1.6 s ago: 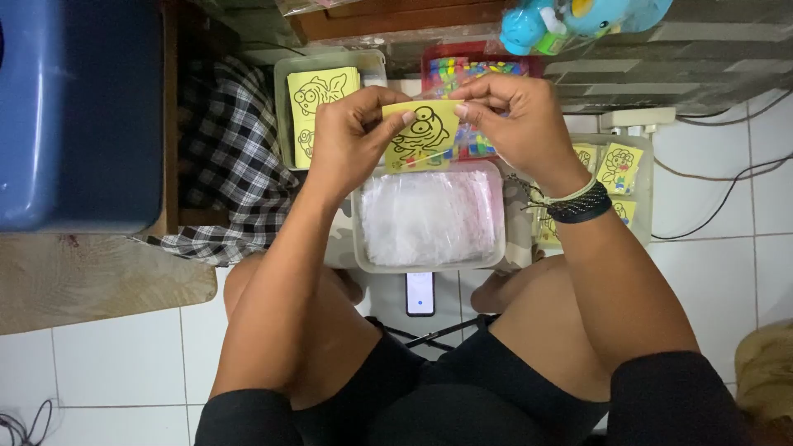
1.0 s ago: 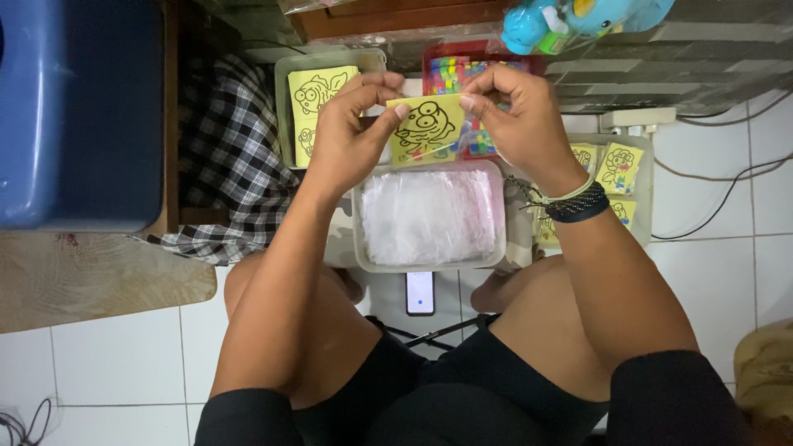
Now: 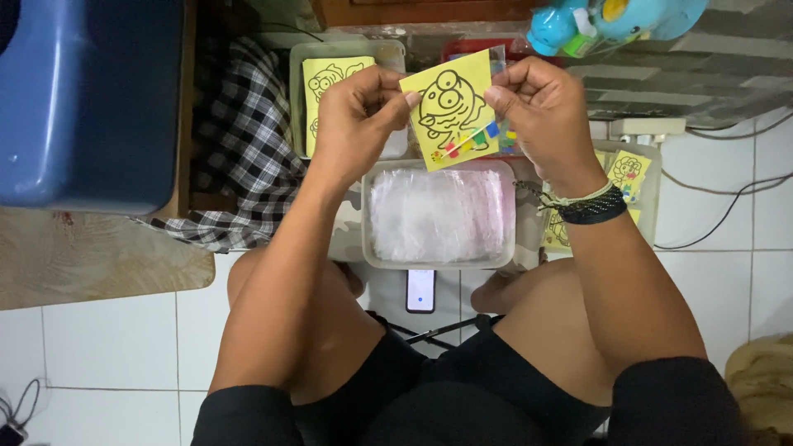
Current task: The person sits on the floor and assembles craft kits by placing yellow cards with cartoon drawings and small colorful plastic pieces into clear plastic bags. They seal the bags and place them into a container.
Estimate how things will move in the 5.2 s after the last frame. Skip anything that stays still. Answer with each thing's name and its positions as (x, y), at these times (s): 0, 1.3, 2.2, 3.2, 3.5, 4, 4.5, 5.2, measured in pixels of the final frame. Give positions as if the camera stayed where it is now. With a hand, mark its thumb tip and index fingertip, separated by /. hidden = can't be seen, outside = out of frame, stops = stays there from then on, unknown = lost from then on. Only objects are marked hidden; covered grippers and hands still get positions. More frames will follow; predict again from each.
bagged yellow cartoon card kit: (451, 109) hidden (606, 221) (626, 229) stops
left hand: (415, 95)/(413, 97) (344, 174)/(352, 161) (312, 198)/(317, 178) (419, 230)/(415, 199) (413, 228)/(419, 208) (407, 234)/(415, 201) (399, 223)/(408, 215) (401, 220)/(404, 201)

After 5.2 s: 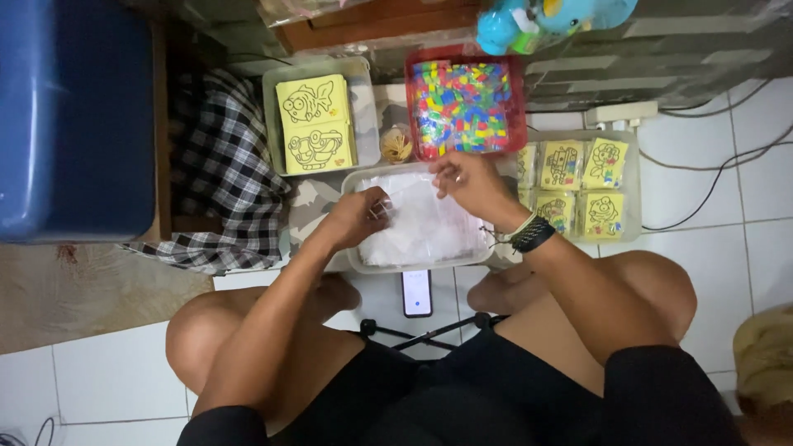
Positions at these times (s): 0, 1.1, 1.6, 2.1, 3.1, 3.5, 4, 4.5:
clear plastic bag: (413, 202) (410, 180) (398, 137) (406, 120) (417, 116) (442, 103) (431, 136) (407, 121)
left hand: (384, 225)/(385, 206) (414, 197)/(410, 158) (403, 151)/(408, 142) (408, 138)/(404, 130) (411, 133)/(404, 105) (452, 145)/(421, 92) (415, 133)/(428, 119) (396, 124)/(401, 127)
right hand: (439, 185)/(432, 174) (416, 162)/(416, 162) (420, 128)/(420, 115) (431, 120)/(433, 115) (427, 137)/(436, 142) (439, 108)/(446, 125) (425, 133)/(429, 126) (441, 106)/(444, 113)

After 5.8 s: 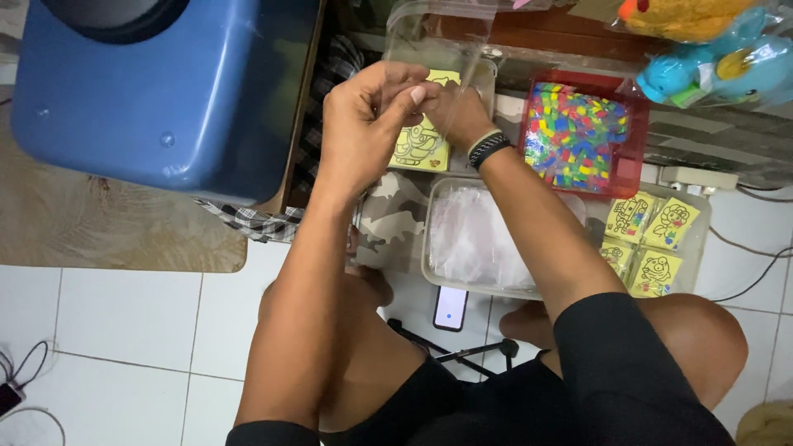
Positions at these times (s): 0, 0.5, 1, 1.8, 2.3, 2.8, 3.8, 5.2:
clear plastic bag: (436, 56) (431, 44) (464, 44) (575, 165) (573, 177) (563, 176) (582, 162) (571, 182)
yellow goldfish drawing card: (436, 84) (436, 88) (528, 137) (710, 92) (646, 117) (661, 116) (581, 174) (568, 195)
left hand: (421, 88)/(428, 78) (426, 79)/(430, 69) (463, 81)/(461, 73) (573, 166)/(577, 162) (579, 174)/(590, 169) (577, 179)/(584, 182) (575, 173)/(576, 165) (559, 197)/(561, 192)
right hand: (438, 105)/(428, 107) (423, 114)/(431, 110) (557, 131)/(562, 108) (760, 102)/(743, 113) (695, 115)/(693, 125) (709, 118)/(718, 89) (619, 167)/(624, 150) (591, 176)/(592, 171)

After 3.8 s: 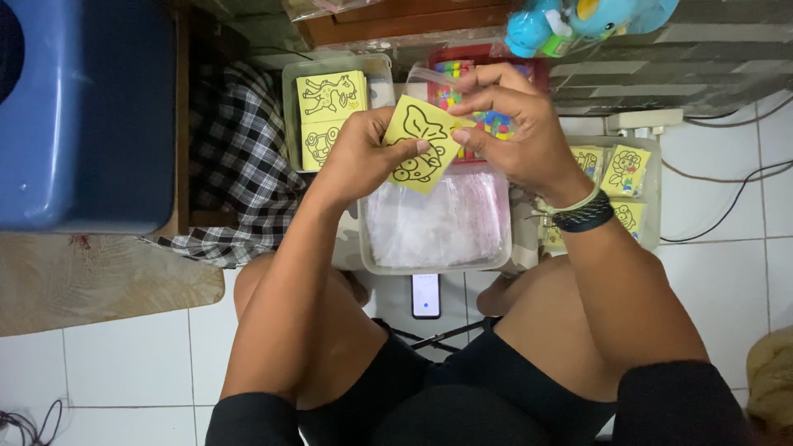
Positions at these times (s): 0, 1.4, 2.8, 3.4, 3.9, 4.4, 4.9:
clear plastic bag: (428, 133) (437, 153) (434, 145) (441, 130) (399, 97) (404, 91) (415, 91)
yellow goldfish drawing card: (423, 144) (436, 167) (443, 159) (472, 140) (438, 118) (400, 113) (417, 114)
left hand: (429, 144)/(432, 136) (430, 169)/(433, 164) (436, 140)/(424, 147) (428, 143)/(438, 134) (394, 117)/(402, 108) (399, 112)/(406, 100) (409, 111)/(412, 98)
right hand: (454, 130)/(452, 113) (452, 143)/(453, 138) (454, 126)/(452, 125) (466, 106)/(469, 112) (509, 74)/(510, 84) (485, 88)/(482, 92) (468, 86)/(467, 94)

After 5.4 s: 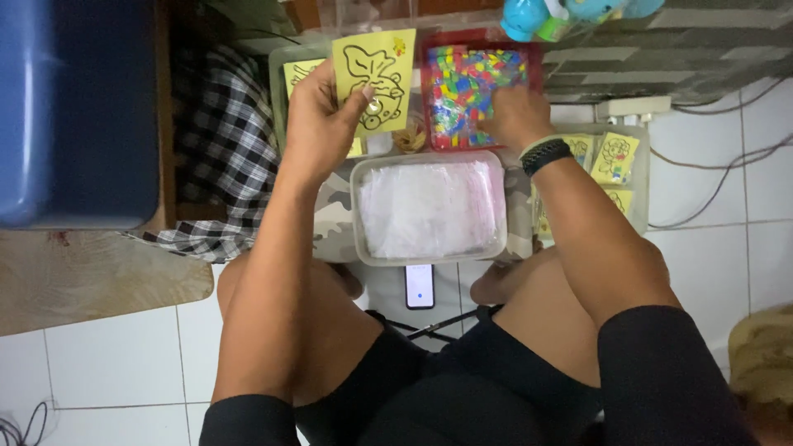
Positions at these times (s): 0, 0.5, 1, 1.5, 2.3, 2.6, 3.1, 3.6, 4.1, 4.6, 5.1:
clear plastic bag: (373, 64) (351, 55) (364, 60) (439, 94) (453, 114) (453, 114) (455, 107) (403, 60) (379, 60) (362, 59) (353, 51)
yellow goldfish drawing card: (374, 82) (351, 74) (364, 82) (428, 112) (444, 131) (444, 131) (446, 125) (403, 73) (379, 69) (362, 69) (354, 71)
small packet of colorful pieces: hidden hidden (507, 79) (506, 61) (470, 109) (466, 116) (463, 114) (419, 88) (395, 87) (377, 87) (376, 87)
left hand: (371, 87)/(375, 74) (349, 78)/(353, 60) (363, 85)/(366, 69) (410, 115)/(407, 113) (433, 139)/(434, 134) (444, 137)/(448, 127) (446, 133)/(454, 119) (394, 88)/(404, 80) (368, 78)/(373, 66) (350, 78)/(355, 60) (349, 79)/(355, 61)
right hand: (473, 125)/(497, 117) (512, 122)/(497, 110) (520, 85)/(513, 84) (538, 46)/(535, 42) (487, 85)/(478, 79) (490, 79)/(480, 77) (488, 79)/(489, 81) (492, 59)/(495, 34) (419, 162)/(401, 138) (408, 151)/(411, 148) (413, 136)/(415, 129)

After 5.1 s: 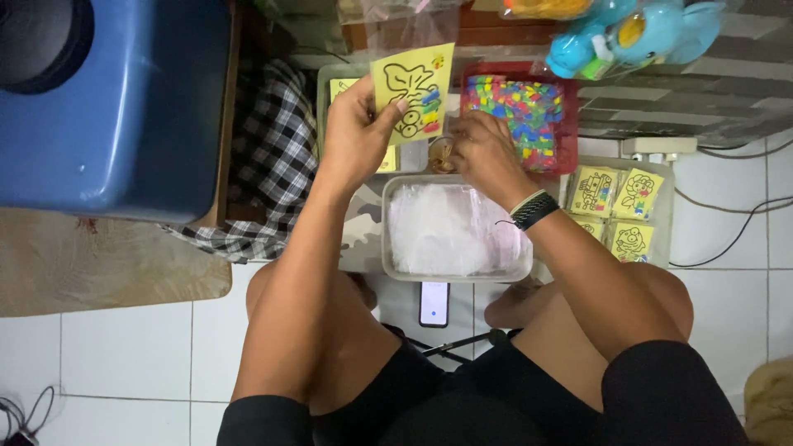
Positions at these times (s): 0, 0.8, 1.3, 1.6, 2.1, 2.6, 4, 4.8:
clear plastic bag: (413, 74) (431, 101) (486, 138) (489, 140) (496, 146) (492, 143) (488, 145) (483, 135)
yellow goldfish drawing card: (411, 93) (429, 115) (475, 153) (478, 154) (489, 161) (485, 157) (484, 156) (481, 146)
small packet of colorful pieces: (430, 109) (441, 131) (477, 168) (481, 169) (498, 178) (497, 174) (498, 170) (498, 162)
thin wooden stick: hidden (523, 116) (568, 100) (544, 120) (501, 146) (494, 139) hidden hidden
left hand: (405, 100)/(413, 83) (419, 121)/(427, 113) (455, 156)/(444, 161) (463, 158)/(462, 161) (481, 169)/(488, 155) (483, 155)/(474, 159) (486, 130)/(495, 128) (468, 110)/(471, 116)
right hand: (450, 157)/(452, 150) (529, 100)/(535, 107) (599, 86)/(601, 90) (558, 103)/(559, 107) (513, 118)/(515, 118) (519, 128)/(511, 111) (523, 117)/(536, 90) (516, 112)/(519, 115)

